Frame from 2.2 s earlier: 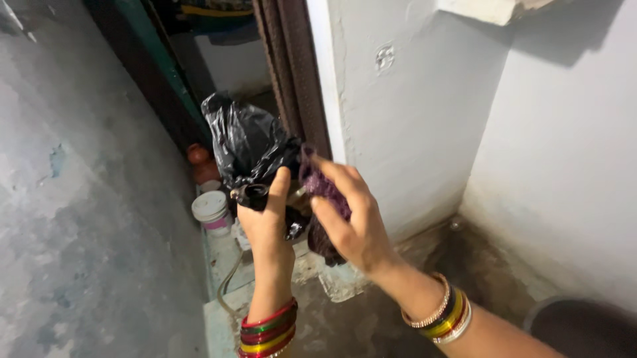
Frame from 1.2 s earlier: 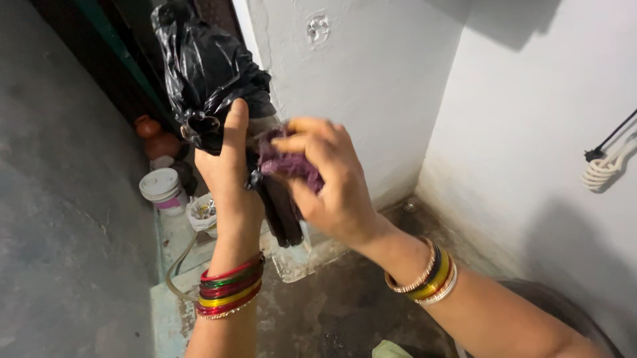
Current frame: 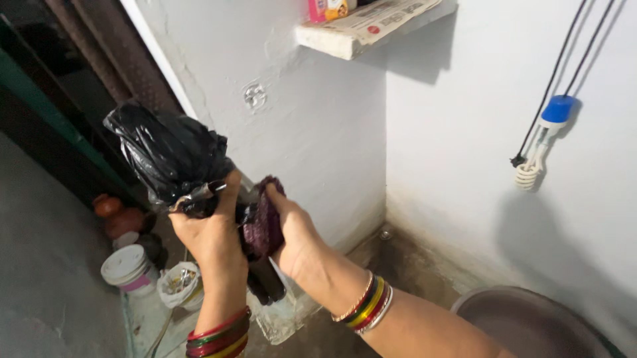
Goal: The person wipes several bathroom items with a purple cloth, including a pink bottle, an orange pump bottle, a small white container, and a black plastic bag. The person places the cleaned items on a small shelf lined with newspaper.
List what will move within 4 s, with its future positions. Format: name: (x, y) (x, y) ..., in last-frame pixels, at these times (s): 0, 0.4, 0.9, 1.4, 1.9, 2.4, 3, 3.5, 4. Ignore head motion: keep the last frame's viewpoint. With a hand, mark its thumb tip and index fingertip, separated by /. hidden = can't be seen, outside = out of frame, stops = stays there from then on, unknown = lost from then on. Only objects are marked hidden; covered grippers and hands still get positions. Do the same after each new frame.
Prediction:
bottle wrapped in black plastic bag: (187, 174) (219, 169) (260, 135) (276, 75) outside outside (225, 47) (111, 116) (115, 180)
purple cloth: (263, 221) (283, 196) (304, 178) (335, 150) (374, 106) (406, 31) (281, 89) (216, 165) (165, 148)
left hand: (233, 177)/(200, 171) (255, 179)/(230, 169) (292, 153)/(280, 143) (301, 93)/(283, 80) (350, 22)/(318, 4) (357, 8)/(342, 3) (261, 55)/(238, 51) (157, 123)/(115, 120) (155, 181)/(102, 183)
right hand: (270, 185)/(251, 190) (297, 179)/(294, 169) (310, 165)/(309, 153) (333, 114)/(329, 114) (361, 67)/(362, 51) outside/(410, 1) (281, 68)/(263, 60) (205, 130)/(193, 132) (204, 186)/(184, 183)

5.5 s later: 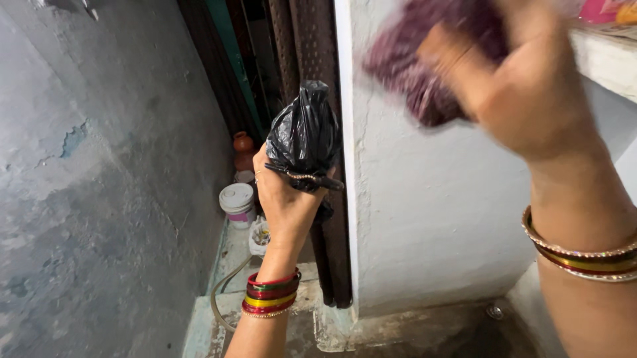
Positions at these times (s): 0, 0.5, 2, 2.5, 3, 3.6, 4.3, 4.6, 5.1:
bottle wrapped in black plastic bag: (304, 147) (317, 137) (384, 114) (411, 145) (400, 126) (423, 110) (459, 119) (459, 139) (426, 138)
purple cloth: (428, 60) (408, 150) (400, 208) (416, 243) outside outside outside (518, 74) (481, 74)
left hand: (333, 167)/(286, 135) (319, 166)/(320, 145) (417, 167)/(375, 116) (422, 194)/(409, 139) (428, 146)/(387, 117) (457, 125)/(413, 101) (489, 151)/(434, 100) (482, 171)/(430, 110) (444, 171)/(399, 119)
right hand: (422, 81)/(405, 55) (422, 151)/(406, 140) (434, 146)/(391, 145) (437, 178)/(406, 178) outside outside outside (528, 98)/(527, 47) (554, 145)/(521, 122)

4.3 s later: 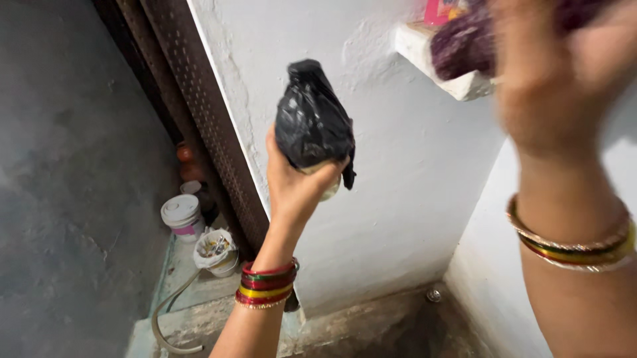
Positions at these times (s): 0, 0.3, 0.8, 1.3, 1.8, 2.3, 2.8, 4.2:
bottle wrapped in black plastic bag: (313, 131) (317, 150) (294, 151) (289, 154) (285, 153) (283, 153) (275, 153) (313, 153)
purple cloth: (478, 40) (318, 94) (291, 95) (282, 97) (277, 118) (407, 90) (383, 149) (395, 300)
left hand: (341, 159)/(290, 115) (340, 177)/(290, 124) (314, 181)/(269, 134) (307, 184)/(264, 138) (303, 183)/(256, 137) (297, 186)/(259, 131) (293, 183)/(266, 136) (317, 186)/(323, 151)
right hand: (492, 10)/outside (335, 115)/(316, 71) (356, 156)/(329, 137) (305, 172)/(276, 136) (295, 186)/(264, 144) (354, 111)/(364, 66) (372, 153)/(377, 122) (354, 265)/(366, 208)

